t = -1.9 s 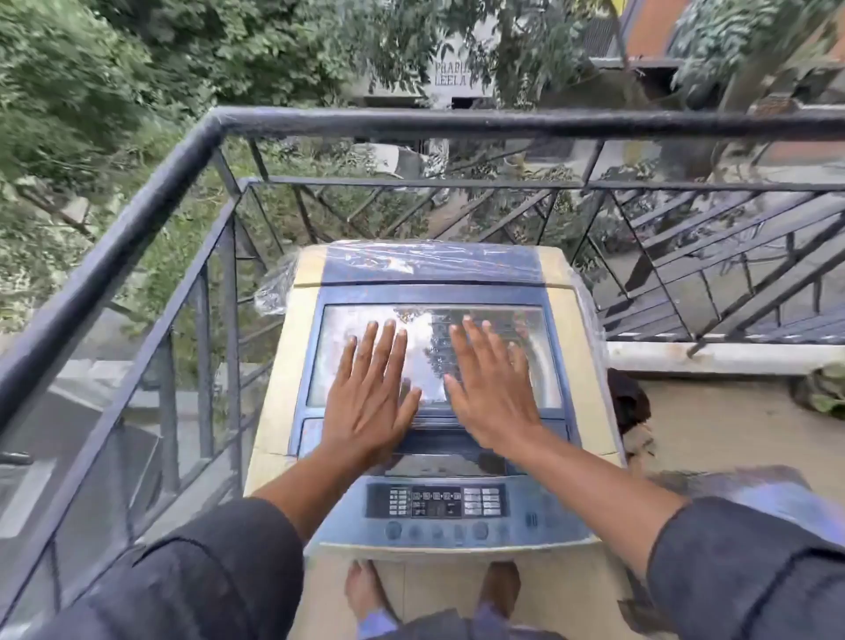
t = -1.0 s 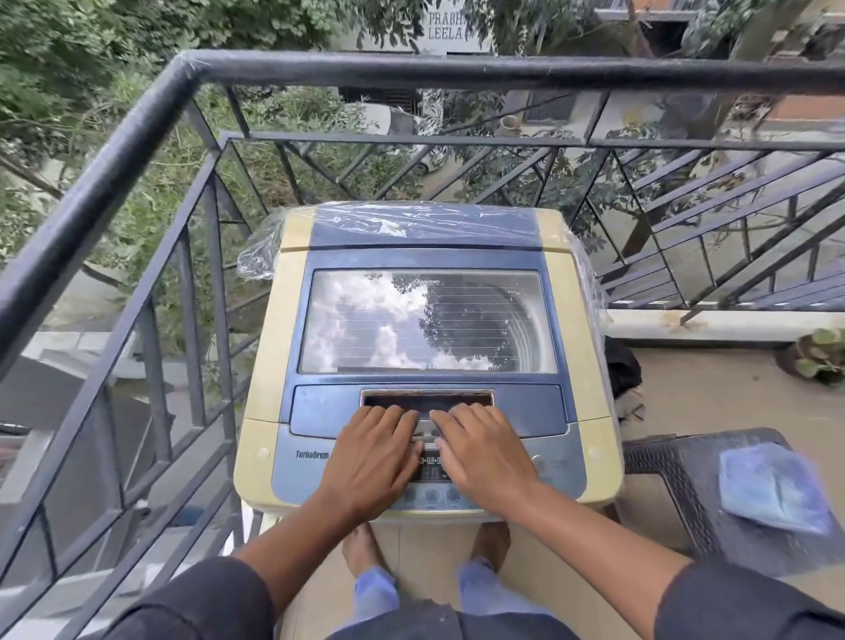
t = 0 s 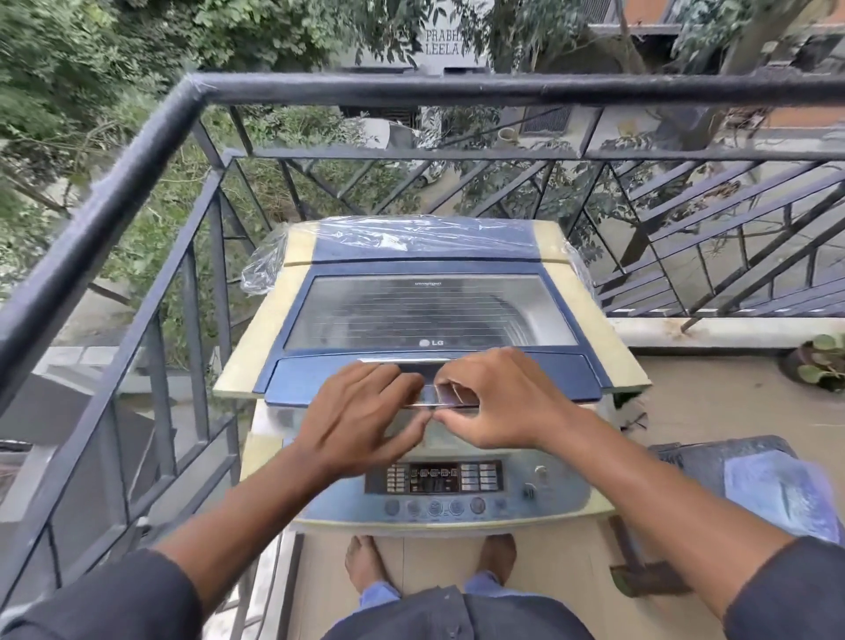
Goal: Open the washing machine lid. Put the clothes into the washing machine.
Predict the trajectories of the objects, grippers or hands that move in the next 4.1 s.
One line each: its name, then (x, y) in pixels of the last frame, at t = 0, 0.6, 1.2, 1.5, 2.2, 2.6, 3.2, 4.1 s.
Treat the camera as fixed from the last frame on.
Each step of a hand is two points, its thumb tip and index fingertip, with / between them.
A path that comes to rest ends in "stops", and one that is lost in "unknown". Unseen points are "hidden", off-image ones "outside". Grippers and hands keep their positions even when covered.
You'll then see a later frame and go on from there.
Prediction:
washing machine lid: (429, 321) (429, 244) (428, 208) (430, 207) (428, 212) (369, 219) stops
left hand: (426, 410)/(412, 390) (421, 224)/(410, 199) (432, 191)/(413, 95) (444, 173)/(414, 81) (438, 185)/(411, 96) (440, 208)/(427, 129) (540, 313)/(553, 266) (642, 343)/(627, 326)
right hand: (437, 415)/(458, 398) (443, 220)/(451, 207) (449, 143)/(457, 82) (450, 175)/(471, 88) (454, 183)/(471, 100) (471, 187)/(492, 107) (592, 323)/(624, 287) (646, 374)/(651, 363)

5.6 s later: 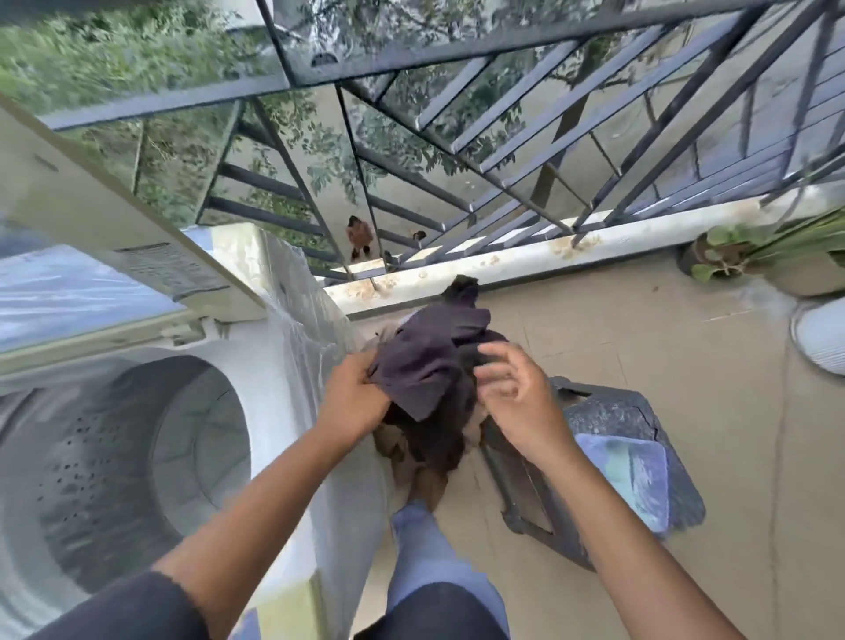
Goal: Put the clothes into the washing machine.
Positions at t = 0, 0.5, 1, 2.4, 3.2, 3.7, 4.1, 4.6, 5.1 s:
dark purple-black garment: (429, 369) (386, 403) (421, 330) (354, 408) (162, 450) (207, 490) stops
olive green garment: (393, 446) (393, 446) (393, 446) (393, 446) (393, 446) (393, 446) (393, 446) (393, 446) (442, 382)
left hand: (401, 364)/(394, 387) (321, 409)/(333, 377) (404, 390)/(377, 338) (218, 516)/(210, 438) (23, 580)/(19, 502) (45, 561)/(72, 535) (122, 510)/(149, 490) (414, 405)/(420, 391) (443, 400)/(425, 402)
right hand: (484, 390)/(476, 348) (462, 371)/(448, 368) (477, 359)/(455, 322) (419, 385)/(378, 374) (122, 508)/(90, 496) (144, 519)/(140, 511) (189, 496)/(169, 487) (445, 413)/(439, 394) (439, 420)/(454, 393)

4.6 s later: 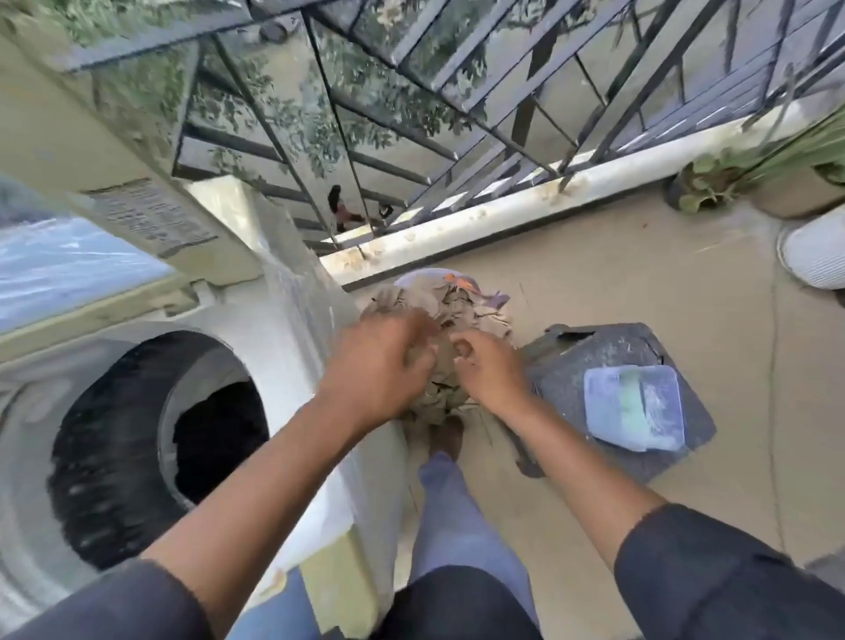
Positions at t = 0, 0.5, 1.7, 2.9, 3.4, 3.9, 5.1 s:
olive green garment: (440, 389) (442, 347) (446, 327) outside (43, 539) (173, 465) (243, 415)
left hand: (433, 348)/(435, 336) (453, 353)/(433, 359) (442, 332)/(442, 326) outside/(63, 473) outside/(52, 495) (97, 454)/(115, 448) (111, 463)/(123, 442)
right hand: (459, 362)/(450, 344) (449, 377)/(459, 348) (508, 273)/(493, 276) outside (86, 478)/(84, 520) (220, 426)/(246, 424) (183, 465)/(176, 460)

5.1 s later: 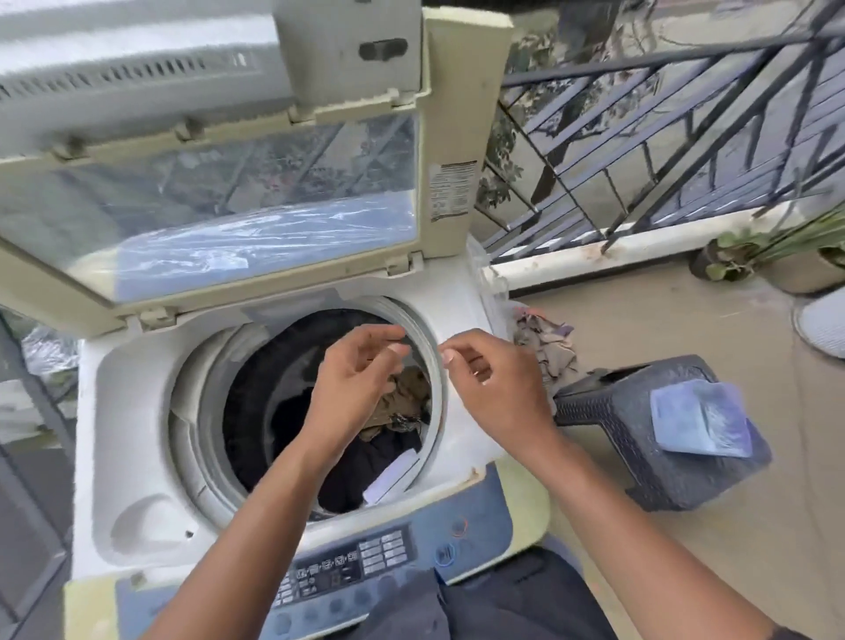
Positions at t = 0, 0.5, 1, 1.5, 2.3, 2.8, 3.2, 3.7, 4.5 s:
large beige cloth: (545, 350) (545, 350) (527, 334) (501, 351) (555, 315) (580, 317) (589, 289) (597, 302) (624, 347)
left hand: (398, 347)/(406, 334) (559, 313)/(563, 314) (539, 358)/(541, 358) (513, 380)/(504, 377) (538, 328)/(517, 297) (552, 254)/(546, 266) (601, 176)/(607, 190) (549, 131)/(557, 135) (636, 181)/(595, 207)
right hand: (449, 352)/(440, 351) (584, 337)/(578, 333) (557, 360)/(552, 363) (506, 335)/(514, 346) (566, 289)/(571, 297) (598, 281)/(596, 292) (593, 323)/(585, 281) (665, 258)/(637, 256) (659, 285)/(662, 239)

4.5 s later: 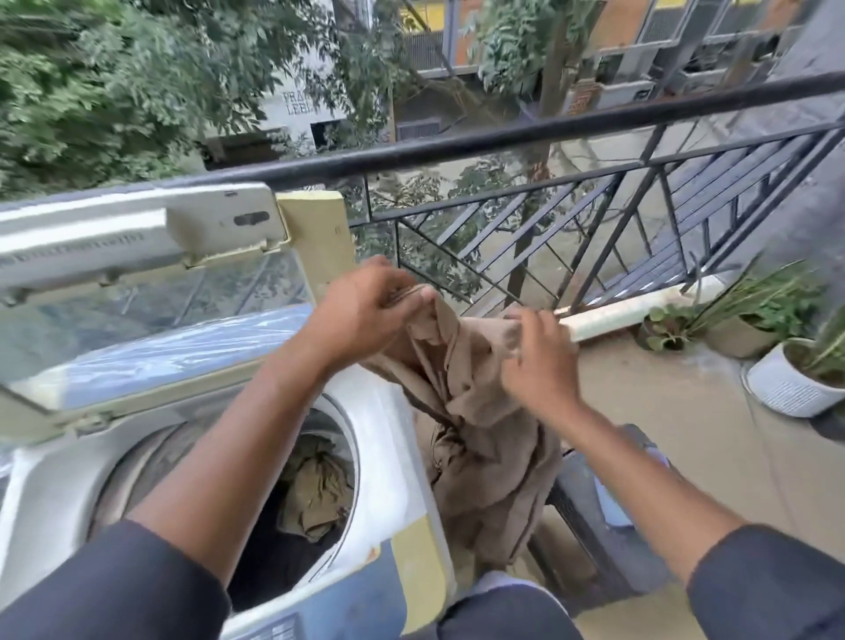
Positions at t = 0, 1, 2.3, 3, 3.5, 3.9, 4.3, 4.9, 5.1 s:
large beige cloth: (475, 416) (524, 340) (471, 349) (494, 342) (467, 319) (451, 331) (510, 312) (503, 297) (500, 305)
left hand: (433, 289)/(419, 308) (478, 326)/(429, 264) (413, 262)/(401, 293) (495, 293)/(465, 262) (444, 251)/(424, 241) (402, 254)/(380, 250) (404, 249)/(367, 257) (383, 187)/(335, 204) (377, 228)/(343, 255)
right hand: (513, 361)/(511, 324) (542, 229)/(522, 226) (535, 291)/(515, 298) (477, 220)/(450, 214) (448, 407)/(480, 419) (514, 381)/(496, 383) (629, 190)/(597, 186) (594, 176)/(601, 188) (624, 191)/(624, 193)

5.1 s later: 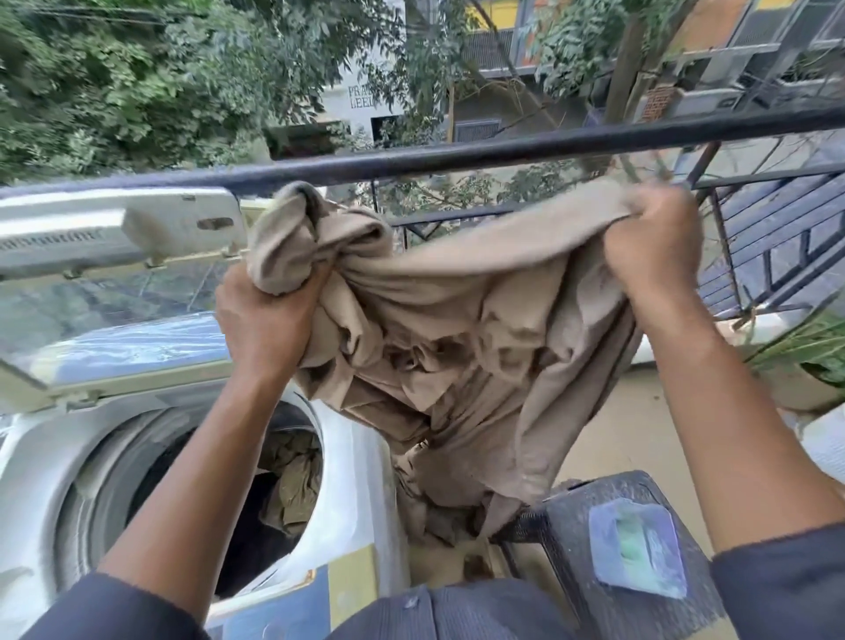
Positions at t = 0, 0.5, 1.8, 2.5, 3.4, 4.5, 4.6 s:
large beige cloth: (449, 343) (450, 383) (415, 345) (453, 340) (427, 315) (455, 318) (460, 315)
left hand: (324, 246)/(299, 269) (319, 279)/(311, 300) (379, 241)/(382, 228) (407, 278)/(363, 244) (391, 211)/(396, 222) (321, 192)/(302, 196) (315, 186)/(295, 194)
right hand: (621, 225)/(625, 226) (614, 258)/(603, 277) (421, 445)/(443, 447) (537, 211)/(493, 223) (430, 419)/(453, 418) (688, 63)/(640, 47) (705, 37)/(648, 23)

